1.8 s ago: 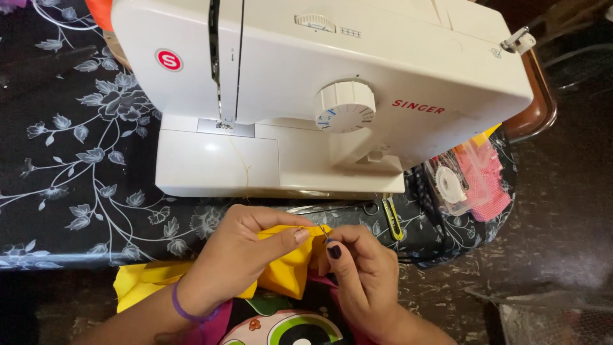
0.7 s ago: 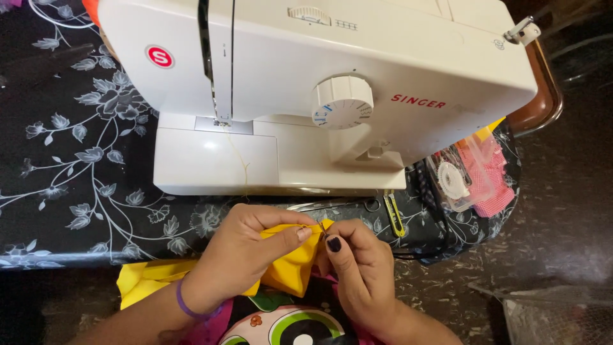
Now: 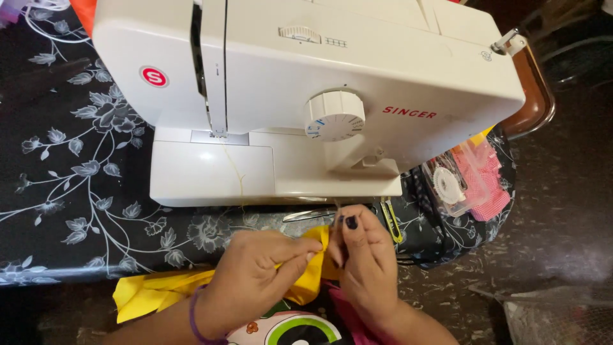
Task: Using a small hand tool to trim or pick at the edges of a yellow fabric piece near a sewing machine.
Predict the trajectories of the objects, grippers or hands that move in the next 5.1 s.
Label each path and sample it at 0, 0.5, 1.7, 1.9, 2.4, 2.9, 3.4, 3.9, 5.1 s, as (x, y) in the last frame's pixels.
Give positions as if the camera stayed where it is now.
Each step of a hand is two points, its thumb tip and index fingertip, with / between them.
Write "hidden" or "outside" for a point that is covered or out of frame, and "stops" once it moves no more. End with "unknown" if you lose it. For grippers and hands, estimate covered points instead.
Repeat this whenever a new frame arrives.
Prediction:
yellow fabric piece: (305, 278) (286, 269) (297, 268) (299, 269) (310, 270) (293, 272) (284, 268) stops
blue-handled seam ripper: (342, 218) (319, 240) (330, 229) (336, 229) (347, 229) (347, 222) (351, 248) (348, 271) (345, 284)
left hand: (309, 255)/(323, 250) (296, 230)/(311, 223) (306, 238)/(323, 225) (308, 241)/(323, 226) (309, 251)/(331, 233) (304, 242)/(316, 243) (289, 236)/(302, 235) (285, 253)/(292, 238) (273, 239)/(278, 254)
right hand: (351, 220)/(336, 228) (327, 241)/(320, 249) (341, 228)/(323, 238) (348, 225)/(329, 236) (360, 227)/(339, 233) (314, 262)/(325, 219) (329, 235)/(324, 232) (338, 241)/(332, 240) (298, 269)/(309, 262)

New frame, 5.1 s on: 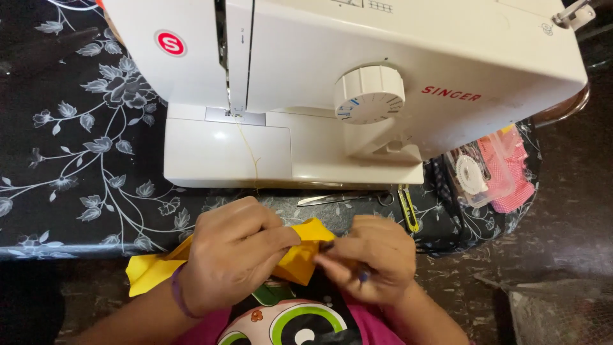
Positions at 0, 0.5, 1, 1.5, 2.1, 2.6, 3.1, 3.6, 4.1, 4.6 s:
yellow fabric piece: (299, 261) (298, 258) (309, 266) (300, 253) (309, 254) stops
blue-handled seam ripper: (363, 276) (367, 254) (339, 241) (323, 242) (324, 239) (324, 236) (323, 238) stops
left hand: (290, 226)/(295, 242) (291, 227)/(297, 237) (314, 277)/(318, 260) (299, 217)/(296, 221) (298, 255)/(297, 243) (301, 257)/(299, 244) (299, 252)/(296, 244) (304, 252)/(294, 246) (301, 251)/(293, 248) (304, 256)/(298, 244)
right hand: (315, 258)/(326, 251) (348, 268)/(353, 255) (354, 239)/(340, 238) (330, 243)/(327, 250) (321, 246)/(324, 255) (329, 239)/(327, 250) (327, 248)/(328, 258) (322, 250)/(324, 258) (352, 235)/(348, 246) (322, 250)/(325, 259)

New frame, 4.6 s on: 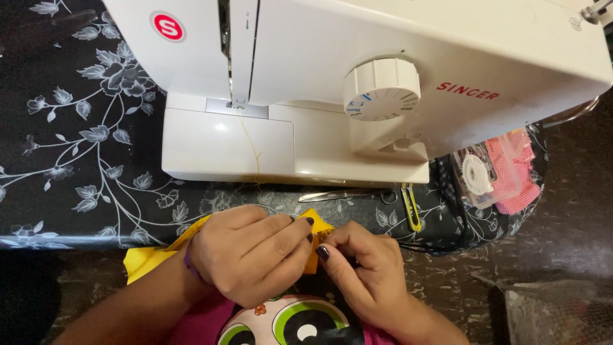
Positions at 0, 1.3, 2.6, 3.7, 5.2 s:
yellow fabric piece: (313, 255) (299, 256) (299, 250) (300, 253) (305, 255)
blue-handled seam ripper: (326, 239) hidden hidden hidden (350, 210)
left hand: (309, 256)/(302, 243) (319, 227)/(323, 225) (318, 217)/(321, 227) (322, 219)/(327, 228) (322, 232)/(322, 228)
right hand: (326, 249)/(329, 258) (325, 236)/(341, 225) (353, 237)/(345, 246) (352, 241)/(350, 263) (330, 218)/(332, 227)

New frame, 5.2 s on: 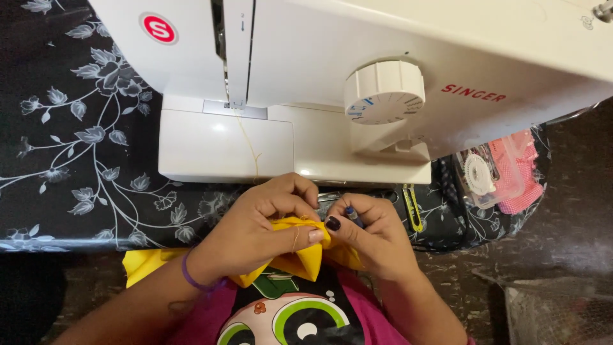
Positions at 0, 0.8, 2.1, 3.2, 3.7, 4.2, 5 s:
left hand: (322, 236)/(322, 231) (320, 229)/(322, 232) (327, 233)/(326, 237) (328, 229)/(327, 241) (327, 229)/(330, 236) stops
right hand: (331, 221)/(332, 230) (347, 240)/(338, 245) (355, 240)/(348, 255) (347, 242)/(344, 251) (352, 238)/(344, 254) (351, 243)/(346, 256) (353, 244)/(343, 253)

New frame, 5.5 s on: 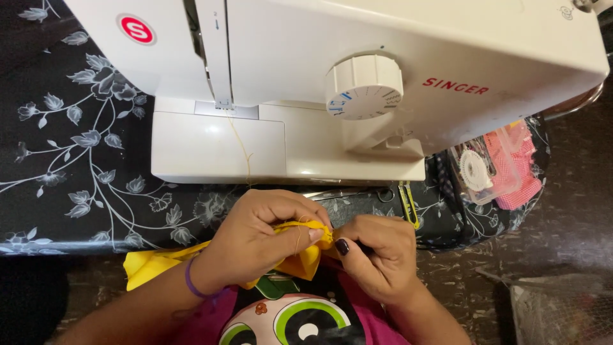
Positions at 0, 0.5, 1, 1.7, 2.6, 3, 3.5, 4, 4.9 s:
right hand: (342, 240)/(335, 249) (339, 239)/(338, 254) (340, 240)/(335, 254) (353, 230)/(339, 243) (336, 226)/(333, 234) (338, 223)/(333, 229) (348, 242)/(341, 242) (347, 241)/(335, 243) (346, 243)/(337, 248)

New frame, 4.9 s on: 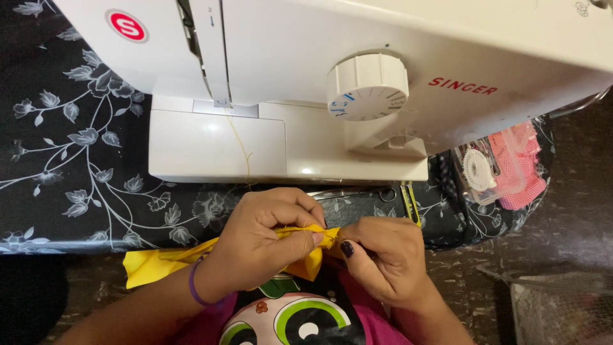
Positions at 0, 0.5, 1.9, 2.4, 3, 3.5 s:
yellow fabric piece: (306, 264) (308, 265) (312, 271) stops
left hand: (322, 234)/(321, 243) (323, 238)/(325, 244) (330, 241)/(330, 250) stops
right hand: (347, 245)/(338, 249) (346, 243)/(337, 257) (352, 247)/(350, 255) stops

